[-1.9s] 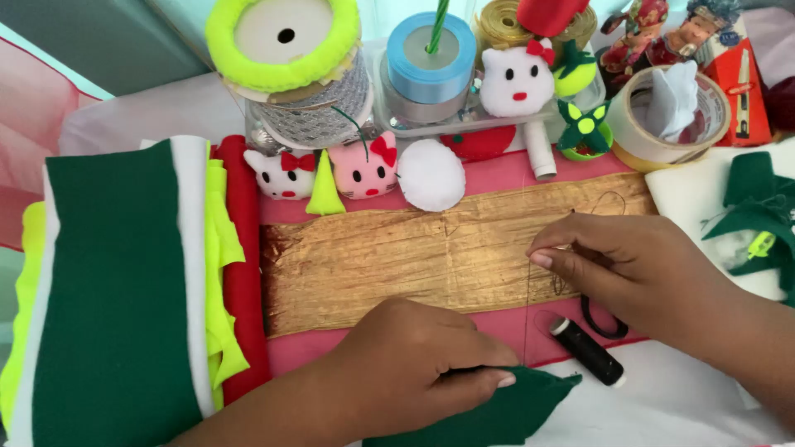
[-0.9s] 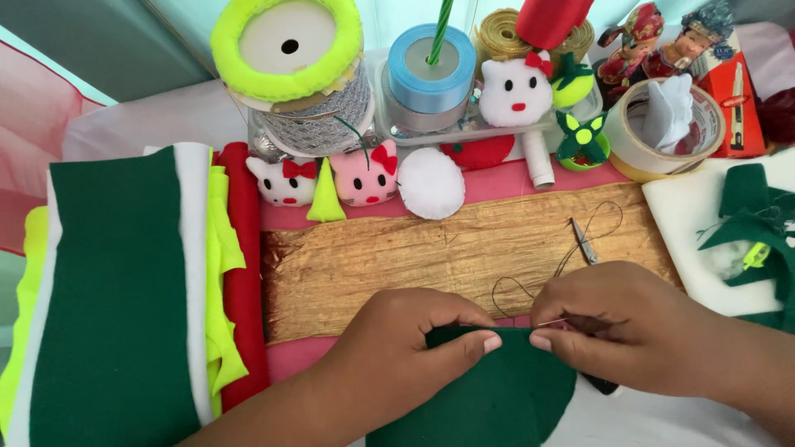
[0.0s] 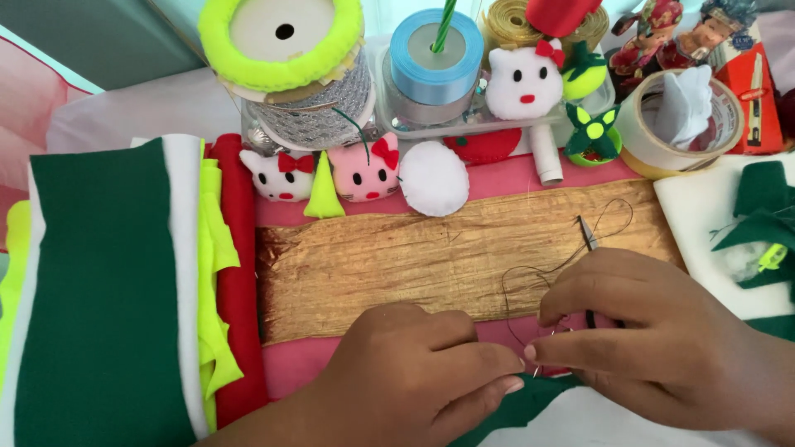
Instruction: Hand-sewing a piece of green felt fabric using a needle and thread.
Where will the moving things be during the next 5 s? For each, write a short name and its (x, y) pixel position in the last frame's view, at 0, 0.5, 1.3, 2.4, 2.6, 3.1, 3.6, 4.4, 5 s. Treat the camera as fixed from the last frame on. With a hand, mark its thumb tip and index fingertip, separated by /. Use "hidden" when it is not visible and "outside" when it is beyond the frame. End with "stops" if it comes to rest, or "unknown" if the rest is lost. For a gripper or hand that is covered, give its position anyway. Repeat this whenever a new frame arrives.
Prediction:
sewing needle with black thread: (543, 356) (547, 355) (548, 356) (547, 352) (550, 344) (548, 343) (546, 342) (543, 348) (534, 341)

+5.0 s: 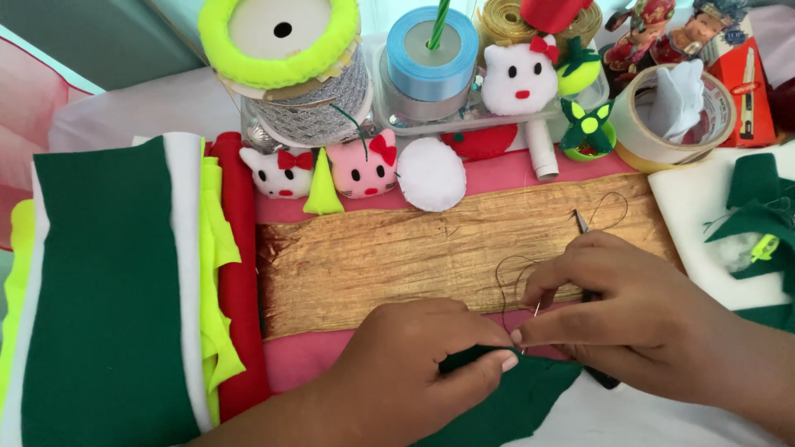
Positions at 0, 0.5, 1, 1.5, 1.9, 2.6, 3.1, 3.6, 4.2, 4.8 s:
dark green felt piece: (507, 401) (503, 396) (489, 401) (493, 399) (490, 395) (455, 353) (456, 352) (477, 373) (470, 364) (495, 361)
sewing needle with black thread: (529, 330) (521, 323) (525, 359) (525, 367) (523, 361) (591, 352) hidden hidden hidden hidden
left hand: (507, 357)/(515, 347) (504, 346)/(505, 339) (500, 345)/(508, 339) (506, 353)/(508, 341) (503, 344)/(500, 339) (460, 293)/(457, 297) (459, 287)/(457, 286) (490, 320)/(490, 313) (478, 313)/(474, 310) (497, 328)/(492, 324)
right hand: (556, 337)/(517, 336) (544, 323)/(503, 304) (536, 366)/(499, 342) (531, 366)/(509, 331) (547, 371)/(523, 372) (598, 350)/(589, 365) outside (517, 338)/(507, 310) (532, 439)/(550, 419) (528, 381)/(511, 381)

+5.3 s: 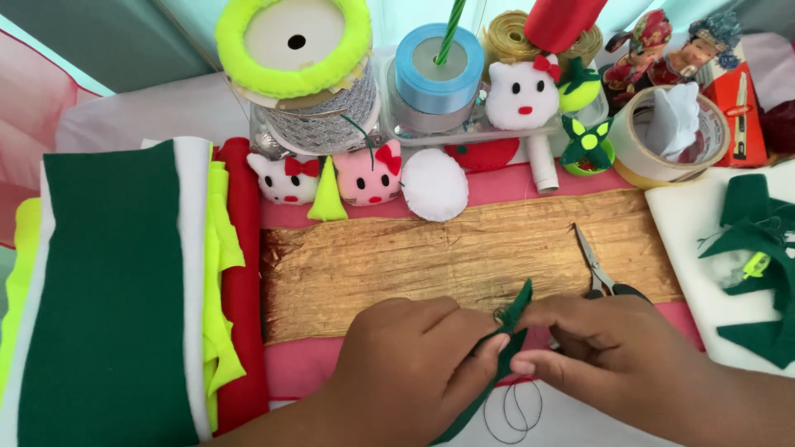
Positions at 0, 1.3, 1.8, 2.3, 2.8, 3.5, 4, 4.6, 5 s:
dark green felt piece: (496, 366) (486, 376) (475, 373) (477, 382) (484, 382) (492, 382) (491, 374) (509, 393) (520, 402)
sewing needle with black thread: hidden hidden (546, 339) (516, 334) (518, 333) (520, 339) (522, 343) (528, 369) (521, 349)
left hand: (500, 340)/(489, 341) (488, 335)/(486, 325) (475, 319)/(474, 311) (483, 328)/(490, 325) (486, 330)/(490, 323) (492, 334)/(486, 339) (488, 330)/(487, 324) (505, 357)/(505, 348) (515, 373)/(515, 364)
right hand: (520, 366)/(508, 333) (584, 360)/(585, 389) (563, 334)/(513, 332) (527, 348)/(513, 362) (527, 347)/(509, 354) (526, 353)/(511, 362) (524, 389)/(506, 337) (545, 442)/(535, 324) (538, 357)/(523, 349)

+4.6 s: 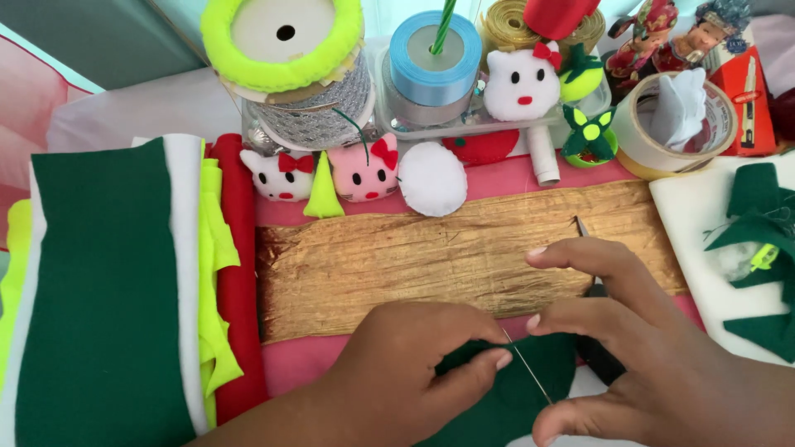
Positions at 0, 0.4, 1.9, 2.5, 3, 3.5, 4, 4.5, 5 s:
dark green felt piece: (508, 394) (519, 403) (473, 374) (494, 403) (503, 414) stops
sewing needle with black thread: (528, 368) (520, 349) (555, 307) (535, 328) (545, 290) (671, 135) (539, 358) (560, 262) (560, 245)
black thread spool: (599, 358) (599, 358) (599, 358) (602, 377) (594, 368) stops
left hand: (504, 357)/(504, 347) (515, 373)/(514, 364) (477, 319)/(482, 304) (506, 359)/(518, 349) (508, 371)/(516, 369) stops
right hand: (546, 441)/(535, 322) (538, 356)/(523, 348) (566, 321)/(556, 311) (548, 336)/(514, 320) (546, 299)/(538, 306) (674, 142)/(691, 99) (538, 364)/(530, 368) (561, 270)/(559, 278) (558, 256)/(556, 254)

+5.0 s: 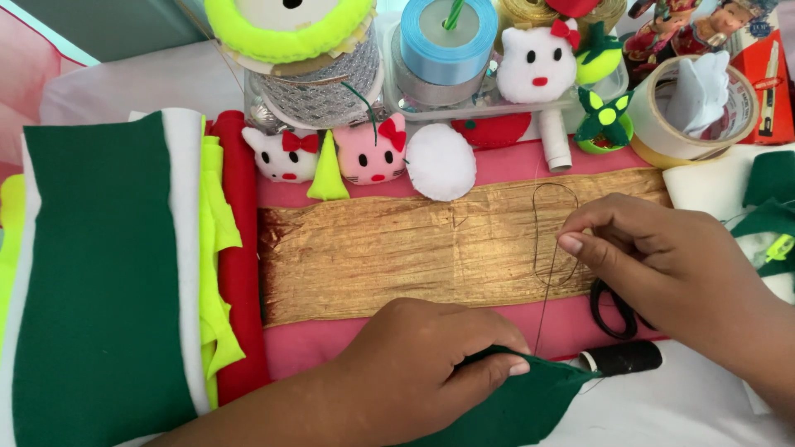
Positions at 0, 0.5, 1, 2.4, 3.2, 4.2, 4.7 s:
dark green felt piece: (513, 404) (514, 404) (514, 404) (500, 392) (499, 371) (533, 384) (532, 385)
sewing needle with black thread: (571, 233) (569, 231) (570, 230) (583, 258) (554, 315) (552, 328) (551, 328)
left hand: (517, 363)/(527, 358) (517, 363)/(528, 361) (517, 365)/(528, 361) (506, 339)/(517, 339) (500, 323)/(508, 310) (524, 353)/(534, 345) (526, 355)/(531, 347)
right hand: (570, 244)/(567, 242) (568, 241)/(565, 237) (565, 239)/(565, 239) (604, 246)/(588, 252) (569, 318)/(532, 321) (562, 333)/(546, 330) (562, 334)/(542, 330)

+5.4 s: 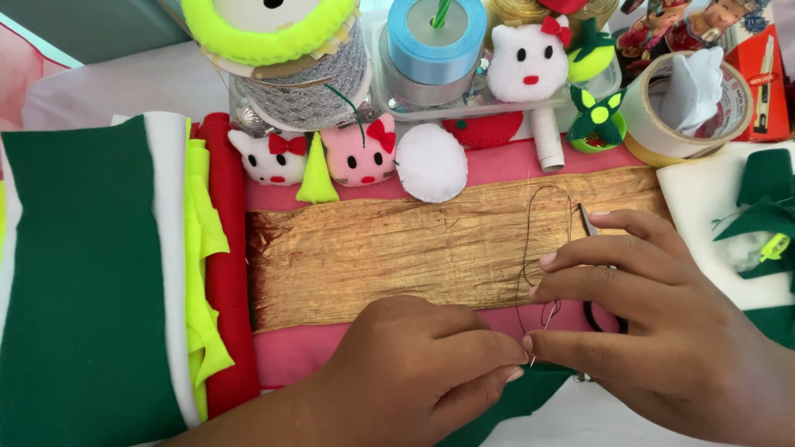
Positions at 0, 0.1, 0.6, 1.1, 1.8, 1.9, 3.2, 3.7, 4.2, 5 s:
dark green felt piece: (519, 397) (517, 397) (513, 400) (505, 400) (497, 405) (497, 405) (485, 398) (498, 392) (484, 393) (479, 367)
sewing needle with black thread: (540, 338) (541, 337) (539, 338) (531, 329) (516, 335) (516, 335) (679, 236) (543, 316) (714, 199) (698, 268)
left hand: (513, 364)/(519, 358) (511, 363)/(520, 354) (511, 362)/(512, 353) (505, 358)/(512, 347) (503, 353)/(513, 346) (504, 354)/(514, 351) (491, 340)/(502, 342) (486, 330)/(490, 338) (484, 338)/(492, 345) (479, 326)/(479, 316)
right hand: (549, 349)/(532, 346) (550, 346)/(529, 346) (550, 349)/(527, 348) (556, 336)/(513, 331) (533, 329)/(510, 338) (533, 329)/(506, 337) (687, 240)/(668, 234) (554, 334)/(538, 315) (745, 197)/(699, 209) (746, 266)/(711, 260)

